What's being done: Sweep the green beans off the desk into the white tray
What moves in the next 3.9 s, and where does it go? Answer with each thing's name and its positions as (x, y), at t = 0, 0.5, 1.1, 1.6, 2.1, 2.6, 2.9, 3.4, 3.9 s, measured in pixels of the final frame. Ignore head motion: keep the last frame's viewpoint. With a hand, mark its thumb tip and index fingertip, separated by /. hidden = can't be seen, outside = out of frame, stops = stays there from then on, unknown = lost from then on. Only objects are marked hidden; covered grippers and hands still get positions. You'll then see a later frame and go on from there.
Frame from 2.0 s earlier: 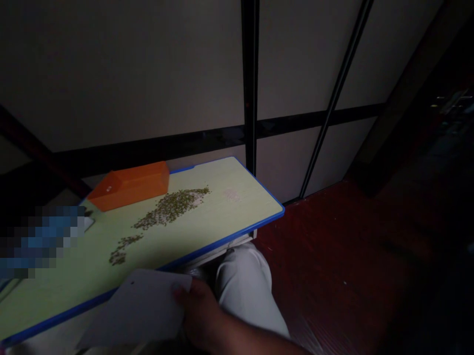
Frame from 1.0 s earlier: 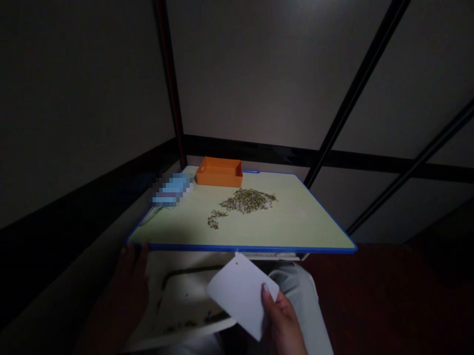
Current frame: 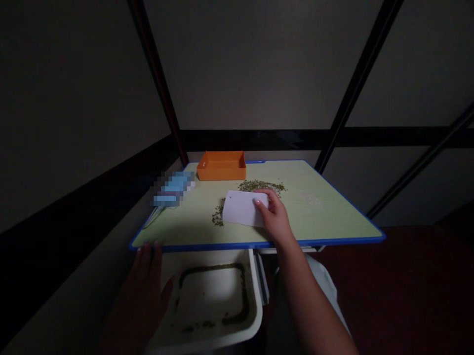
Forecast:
white plastic scraper card: (246, 209) (245, 211) (246, 211) (247, 212) (251, 216) (252, 218) (265, 212) (245, 218) (244, 216)
right hand: (256, 200)/(255, 194) (255, 202)/(253, 195) (255, 204)/(253, 197) (257, 203)/(255, 196) (263, 206)/(262, 200) (264, 209)/(261, 203) (279, 208)/(277, 197) (247, 242)/(233, 217) (248, 242)/(234, 223)

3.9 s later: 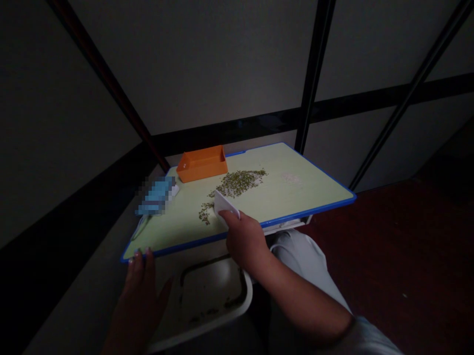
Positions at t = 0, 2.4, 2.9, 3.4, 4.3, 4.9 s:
white plastic scraper card: (226, 208) (231, 220) (231, 213) (226, 216) stops
right hand: (233, 230)/(218, 217) (243, 209)/(236, 199) (244, 202)/(238, 194) (240, 205)/(233, 197) stops

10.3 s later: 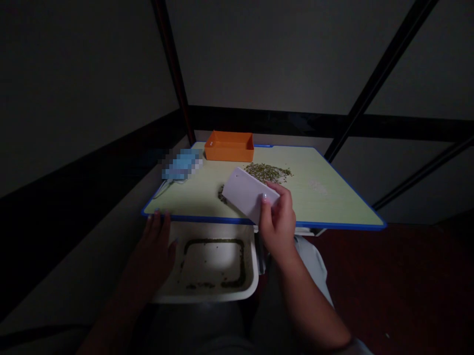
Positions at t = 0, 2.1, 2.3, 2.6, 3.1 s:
white plastic scraper card: (250, 195) (206, 225) (207, 226) (211, 227) (214, 226)
right hand: (264, 200)/(264, 184) (202, 245)/(195, 225) (202, 245)/(196, 226) (206, 247)/(200, 226) (213, 247)/(205, 227)

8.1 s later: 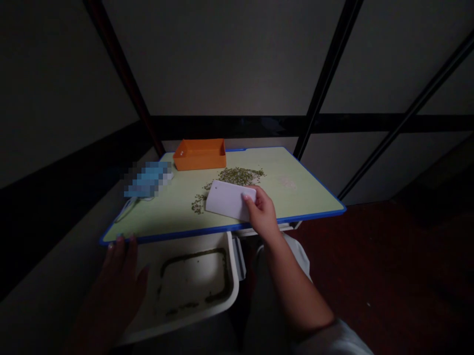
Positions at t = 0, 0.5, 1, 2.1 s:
white plastic scraper card: (230, 201) (225, 204) (220, 207) (229, 204)
right hand: (245, 194)/(243, 192) (237, 198)/(233, 196) (232, 200)/(229, 199) (240, 200)/(235, 197)

